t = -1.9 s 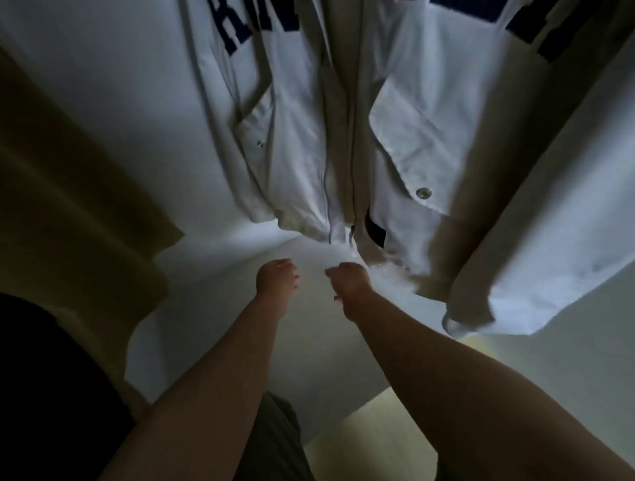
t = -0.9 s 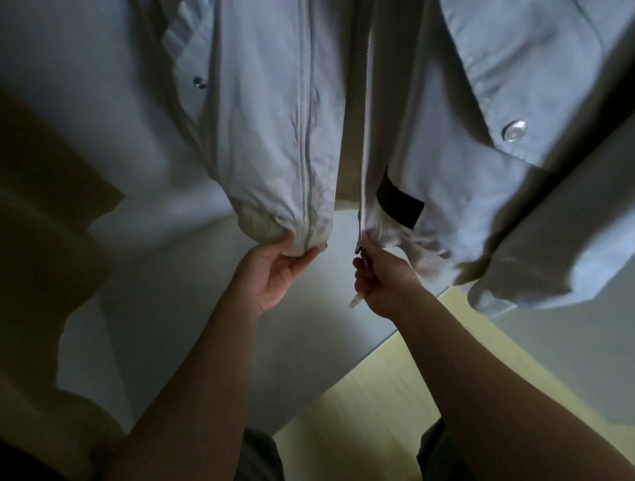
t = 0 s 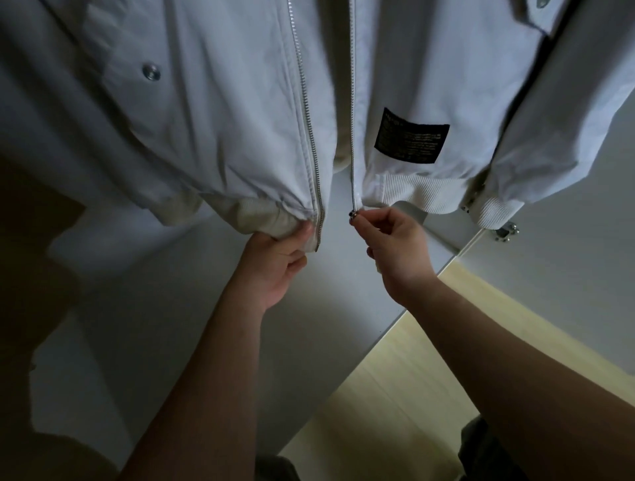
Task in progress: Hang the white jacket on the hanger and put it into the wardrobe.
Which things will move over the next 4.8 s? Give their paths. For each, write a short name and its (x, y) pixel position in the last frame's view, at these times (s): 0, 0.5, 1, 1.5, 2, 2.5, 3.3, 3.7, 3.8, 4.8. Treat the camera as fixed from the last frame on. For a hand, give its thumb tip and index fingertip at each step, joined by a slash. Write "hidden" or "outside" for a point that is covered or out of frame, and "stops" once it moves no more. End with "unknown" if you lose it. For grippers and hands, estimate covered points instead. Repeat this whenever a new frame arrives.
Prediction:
white RUNNER jacket: (342, 89) (327, 83) (314, 85) (303, 91) (307, 85) (312, 91) (305, 103) (309, 72) (307, 62) (312, 26)
left hand: (316, 225)/(308, 225) (306, 217)/(300, 229) (303, 220)/(304, 218) (295, 212)/(289, 203) (292, 211)/(279, 196) (296, 214)/(280, 198) (290, 234)/(287, 229) (288, 227)/(288, 231) (285, 225)/(284, 230) (304, 174)/(298, 189)
right hand: (359, 218)/(361, 223) (356, 209)/(361, 205) (334, 228)/(334, 212) (320, 220)/(333, 219) (316, 220)/(318, 210) (313, 218)/(316, 212) (308, 226)/(316, 229) (316, 204)/(313, 207) (315, 201)/(312, 201) (318, 164)/(316, 172)

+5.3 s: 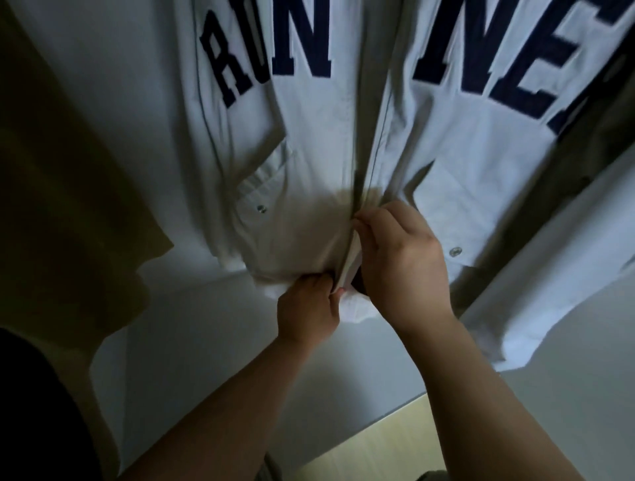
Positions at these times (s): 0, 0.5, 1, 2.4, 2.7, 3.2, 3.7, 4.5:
white RUNNER jacket: (387, 124) (391, 124) (403, 70) (417, 59) (425, 51) (411, 35) (382, 3) (410, 24)
left hand: (334, 296)/(326, 296) (357, 218)/(335, 234) (368, 170)/(345, 189) outside outside outside outside outside
right hand: (369, 229)/(365, 229) (368, 205)/(369, 211) (387, 124)/(392, 134) outside outside outside outside outside

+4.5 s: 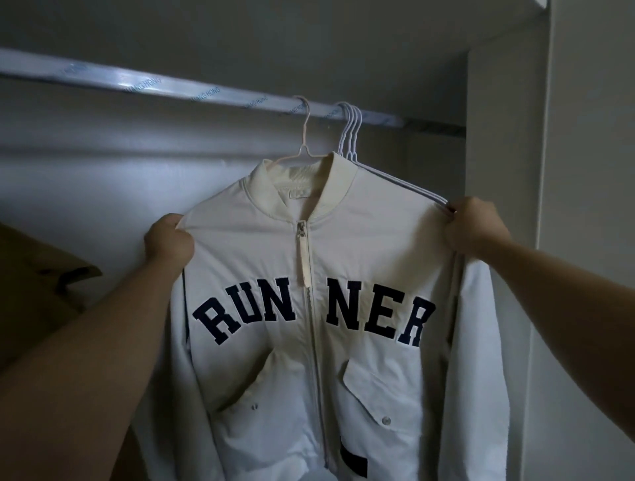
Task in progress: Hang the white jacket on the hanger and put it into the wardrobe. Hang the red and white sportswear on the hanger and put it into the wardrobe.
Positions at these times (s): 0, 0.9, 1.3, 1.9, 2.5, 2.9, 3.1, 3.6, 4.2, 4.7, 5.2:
white RUNNER jacket: (322, 332) (376, 277) (445, 161) outside outside stops
beige wire hanger: (304, 154) (305, 130) (268, 96) hidden hidden hidden hidden hidden hidden hidden hidden
white wire hanger: (342, 149) (342, 149) (342, 149) (342, 149) (346, 179) (356, 185) (359, 166) (347, 166) (368, 141) (400, 154) outside
left hand: (175, 240)/(183, 226) (313, 146)/(315, 154) (274, 155)/(284, 138) (130, 121)/(123, 128) (350, 154)/(331, 180) (352, 179)/(363, 188) (351, 158)/(365, 152) (345, 158)/(355, 152) (349, 144)/(358, 141) (370, 141)/(382, 145) (602, 281)/outside
right hand: (459, 227)/(446, 225) (368, 182)/(373, 200) (329, 210)/(320, 202) (114, 163)/(153, 200) (461, 135)/(435, 155) (470, 120)/(449, 136) (470, 121)/(448, 138) (457, 129)/(435, 146) (428, 128)/(419, 165) (534, 164)/(503, 166) outside

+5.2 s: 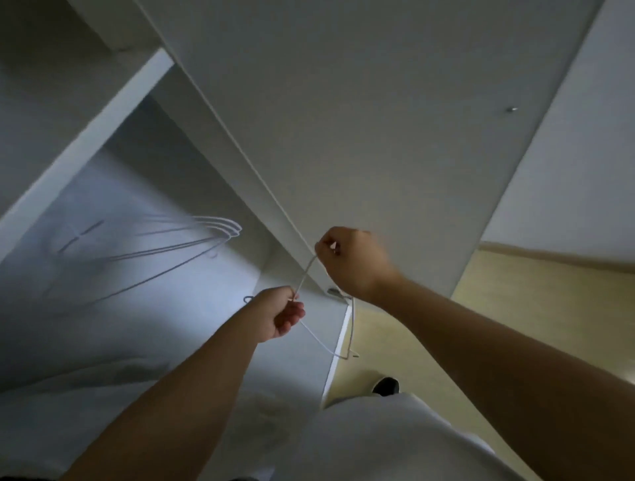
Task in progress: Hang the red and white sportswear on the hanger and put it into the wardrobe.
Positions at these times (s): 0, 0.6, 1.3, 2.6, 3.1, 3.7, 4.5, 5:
white wire hanger: (319, 307) outside hidden hidden hidden hidden hidden hidden
left hand: (295, 301)/(300, 307) outside unknown
right hand: (319, 242)/(320, 251) outside unknown

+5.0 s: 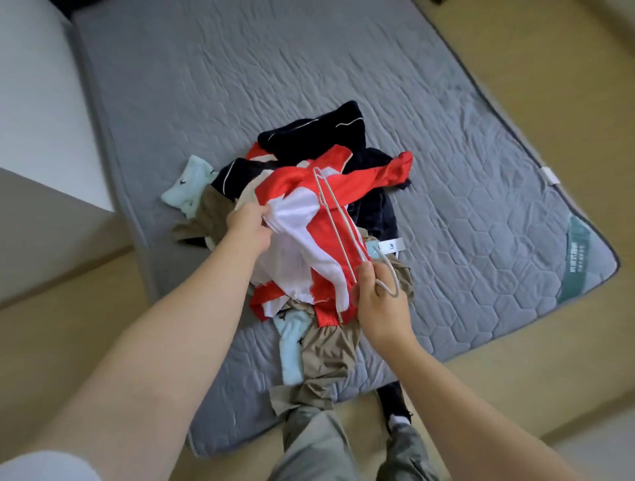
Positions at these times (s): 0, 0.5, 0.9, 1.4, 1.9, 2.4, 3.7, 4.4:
white wire hanger: (352, 258) (399, 313) (303, 463) outside outside outside hidden outside
red and white sports jacket: (308, 228) (317, 322) (208, 451) outside outside outside outside outside
left hand: (273, 213)/(275, 207) (267, 344)/(268, 341) outside unknown
right hand: (368, 262)/(360, 286) (395, 327)/(390, 320) outside/(256, 444) outside/(136, 465) unknown

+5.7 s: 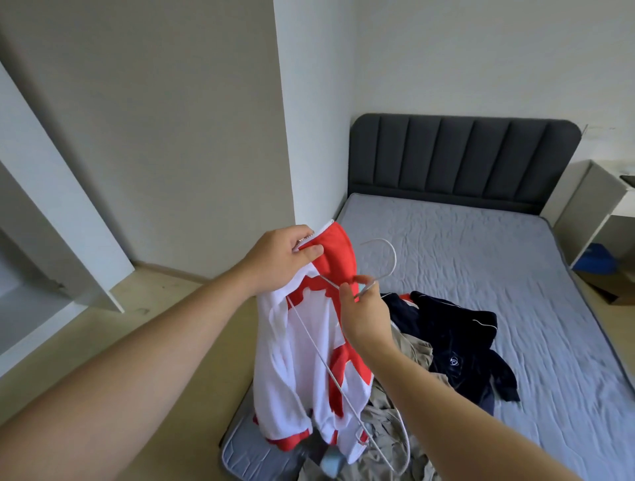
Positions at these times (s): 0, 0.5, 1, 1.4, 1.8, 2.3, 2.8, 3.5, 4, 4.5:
white wire hanger: (337, 327) (352, 320) (349, 308) (345, 297) (334, 286) (308, 258) (288, 227) (160, 227) (61, 246) outside
red and white sports jacket: (308, 342) (321, 339) (329, 333) (304, 330) (300, 326) (288, 309) (268, 318) (225, 319) (103, 350) (0, 328)
left hand: (318, 247)/(301, 257) (314, 296)/(319, 302) (340, 259)/(324, 270) (331, 260)/(306, 260) (324, 248)/(285, 242) (292, 226)/(255, 228) (282, 218)/(237, 245) (145, 225)/(120, 271) (24, 252)/(18, 285) outside
right hand: (347, 283)/(350, 285) (355, 280)/(360, 290) (348, 290)/(352, 282) (353, 296)/(356, 291) (329, 275)/(346, 274) (352, 260)/(362, 274) (325, 201)/(318, 220) (238, 222)/(228, 212) (128, 251)/(126, 250) (24, 249)/(5, 247)

